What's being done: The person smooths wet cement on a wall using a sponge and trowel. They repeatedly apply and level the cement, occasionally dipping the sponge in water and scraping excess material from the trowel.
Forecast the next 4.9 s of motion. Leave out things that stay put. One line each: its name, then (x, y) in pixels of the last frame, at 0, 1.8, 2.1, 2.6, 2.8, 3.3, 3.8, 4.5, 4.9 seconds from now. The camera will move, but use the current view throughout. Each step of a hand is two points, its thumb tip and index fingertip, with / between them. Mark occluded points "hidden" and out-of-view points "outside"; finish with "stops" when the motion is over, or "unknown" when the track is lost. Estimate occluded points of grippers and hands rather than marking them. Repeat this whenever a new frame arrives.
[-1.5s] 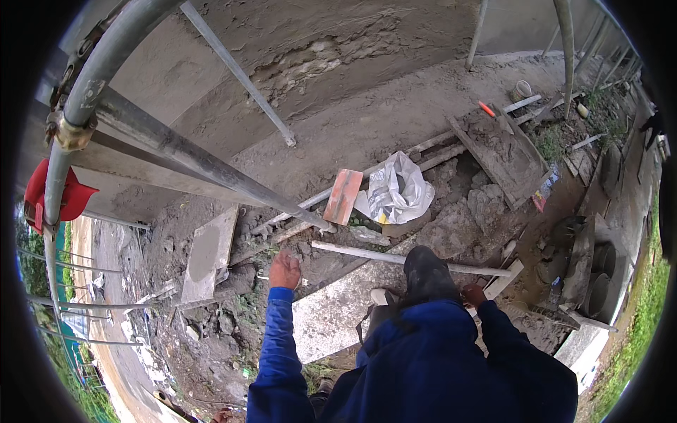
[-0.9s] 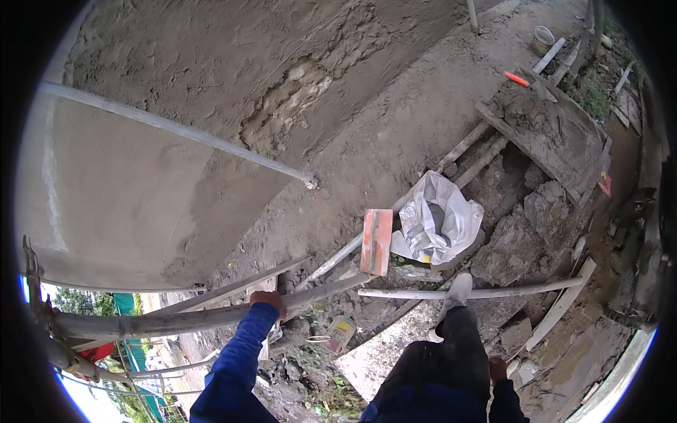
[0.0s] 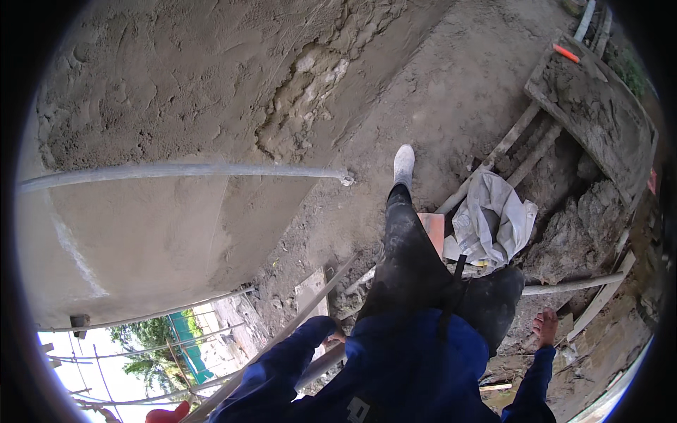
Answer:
left hand: (351, 342)/(335, 341) (285, 132)/(290, 119) (299, 119)/(304, 107) (299, 118)/(300, 106) (301, 118)/(300, 105) (283, 109)/(287, 96) (287, 114)/(291, 96) (290, 110)/(286, 101) (296, 153)/(295, 151)
right hand: (547, 312)/(546, 311) (349, 275)/(349, 277) (338, 252)/(338, 252) (347, 245)/(349, 250) (346, 253)/(348, 258) (354, 243)/(354, 246) (350, 245)/(350, 246) (353, 256)/(354, 257) (360, 256)/(360, 256)

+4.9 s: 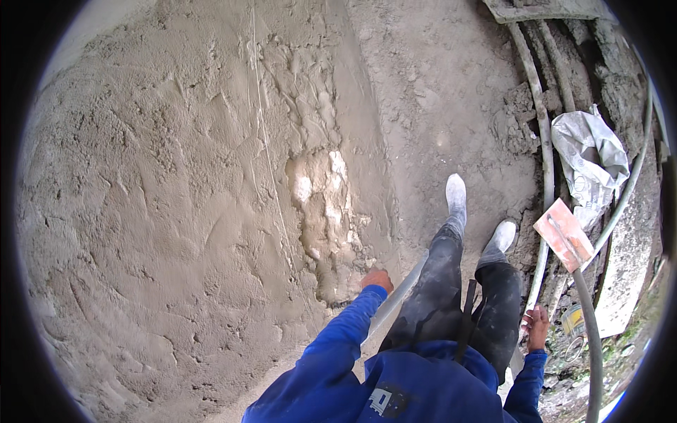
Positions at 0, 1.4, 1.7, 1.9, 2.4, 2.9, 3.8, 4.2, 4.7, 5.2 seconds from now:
left hand: (388, 280)/(383, 278) (505, 196)/(503, 190) (488, 185)/(484, 177) (484, 177)/(481, 169) (426, 118)/(424, 113) outside outside outside outside outside
right hand: (538, 308)/(534, 307) (551, 246)/(549, 245) (551, 244)/(547, 244) (548, 242)/(544, 241) (540, 231)/(539, 232) (492, 28)/(499, 37) outside outside outside outside

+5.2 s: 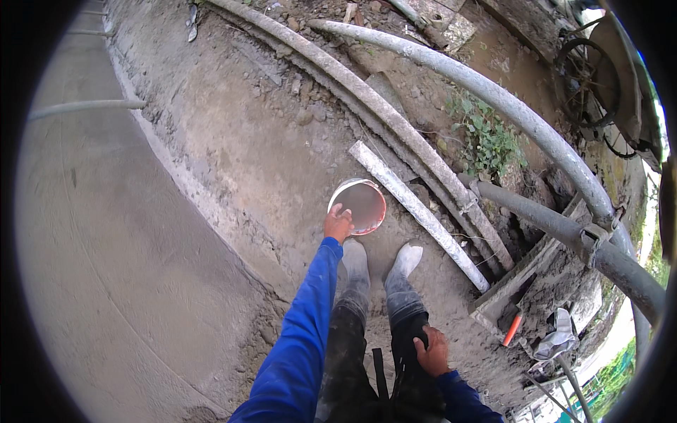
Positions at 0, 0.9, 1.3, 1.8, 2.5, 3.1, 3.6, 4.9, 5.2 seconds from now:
pointed trowel with orange handle: (518, 315) (518, 315) (518, 315) (518, 315) (518, 315) (518, 315) (518, 315) (524, 303) (531, 315)
blue-green sponge: hidden hidden (351, 212) (384, 255) (435, 340) (538, 371) (550, 332) (525, 359) (530, 359)
left hand: (346, 212)/(337, 203) (361, 200)/(358, 193) (354, 222)/(348, 211) (384, 278)/(381, 253) (366, 287)/(364, 282) (405, 300)/(402, 293) (475, 363)/(473, 354) (508, 312)/(504, 308) (522, 315)/(526, 308)
right hand: (415, 340)/(424, 326) (417, 334)/(426, 319) (407, 332)/(417, 319) (410, 239)/(379, 239) (466, 312)/(436, 307) (550, 373)/(550, 359) (558, 329)/(554, 324) (531, 360)/(532, 350) (535, 360)/(536, 349)

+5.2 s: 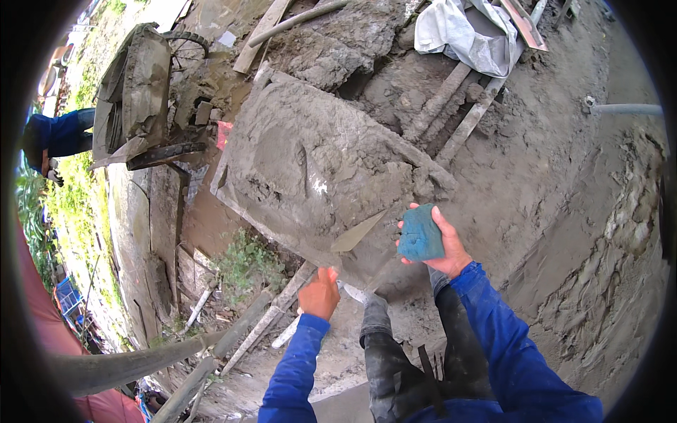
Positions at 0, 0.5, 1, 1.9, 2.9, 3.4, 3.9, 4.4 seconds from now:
pointed trowel with orange handle: (344, 246) (340, 270) (348, 260) (338, 237) (336, 270) (331, 227) (328, 242) (357, 213)
blue-green sponge: (420, 234) (414, 231) (419, 251) (392, 237) (364, 228) (387, 231) (439, 248) (427, 225)
left hand: (333, 279)/(324, 274) (361, 286)/(357, 283) (360, 278)/(356, 274) (335, 265)/(330, 268) (348, 297)/(345, 297) (326, 263)/(317, 255) (325, 259)/(316, 254) (347, 240)/(338, 226)
right hand: (437, 205)/(412, 207) (433, 206)/(417, 206) (418, 239)/(411, 227) (380, 232)/(377, 218) (347, 212)/(357, 215) (378, 219)/(379, 214) (433, 232)/(427, 230) (421, 210)/(417, 205)

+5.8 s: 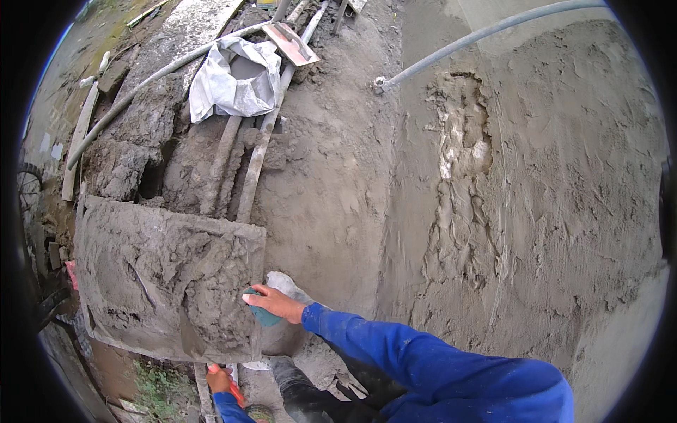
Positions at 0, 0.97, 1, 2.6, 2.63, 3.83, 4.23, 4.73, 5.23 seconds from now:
pointed trowel with orange handle: (206, 357) (230, 341) (239, 338) (265, 351) (263, 349) (202, 325) (201, 353) (201, 355) (251, 332)
blue-green sponge: (261, 307) (220, 324) (228, 320) (274, 312) (271, 313) (260, 312) (248, 325) (265, 317) (286, 297)
left hand: (227, 368)/(225, 368) (244, 349)/(240, 350) (250, 349)/(248, 350) (280, 347)/(280, 350) (276, 344)/(276, 348) (217, 323)/(215, 325) (217, 352)/(214, 357) (221, 370)/(216, 375) (269, 333)/(267, 334)
right hand: (246, 296)/(249, 289) (207, 329)/(210, 319) (210, 328)/(214, 318) (260, 315)/(259, 309) (259, 315)/(257, 310) (247, 311)/(246, 307) (235, 323)/(232, 316) (249, 316)/(246, 312) (273, 290)/(272, 289)

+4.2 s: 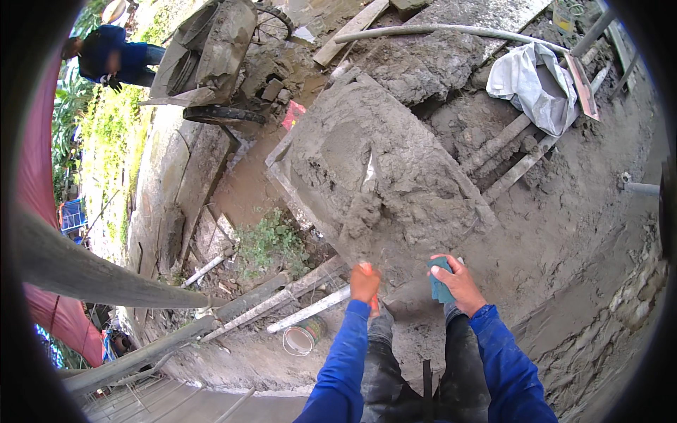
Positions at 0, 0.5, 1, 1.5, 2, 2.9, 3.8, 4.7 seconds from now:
pointed trowel with orange handle: (363, 257) (359, 258) (411, 281) (382, 260) (389, 282) (399, 285) (421, 258) (384, 269)
blue-green sponge: (441, 279) (455, 285) (476, 287) (447, 293) (455, 310) (449, 315) (465, 287) (446, 284)
left hand: (376, 269)/(368, 269) (361, 282)/(352, 280) (423, 295)/(420, 294) (384, 278)/(375, 271) (391, 299)/(384, 293) (410, 295)/(406, 293) (427, 275)/(425, 273) (381, 284)/(372, 278)
right hand: (436, 269)/(435, 261) (449, 274)/(444, 268) (476, 274)/(471, 271) (447, 279)/(443, 275) (453, 299)/(449, 296) (446, 304)/(444, 301) (464, 274)/(459, 270) (442, 271)/(438, 264)

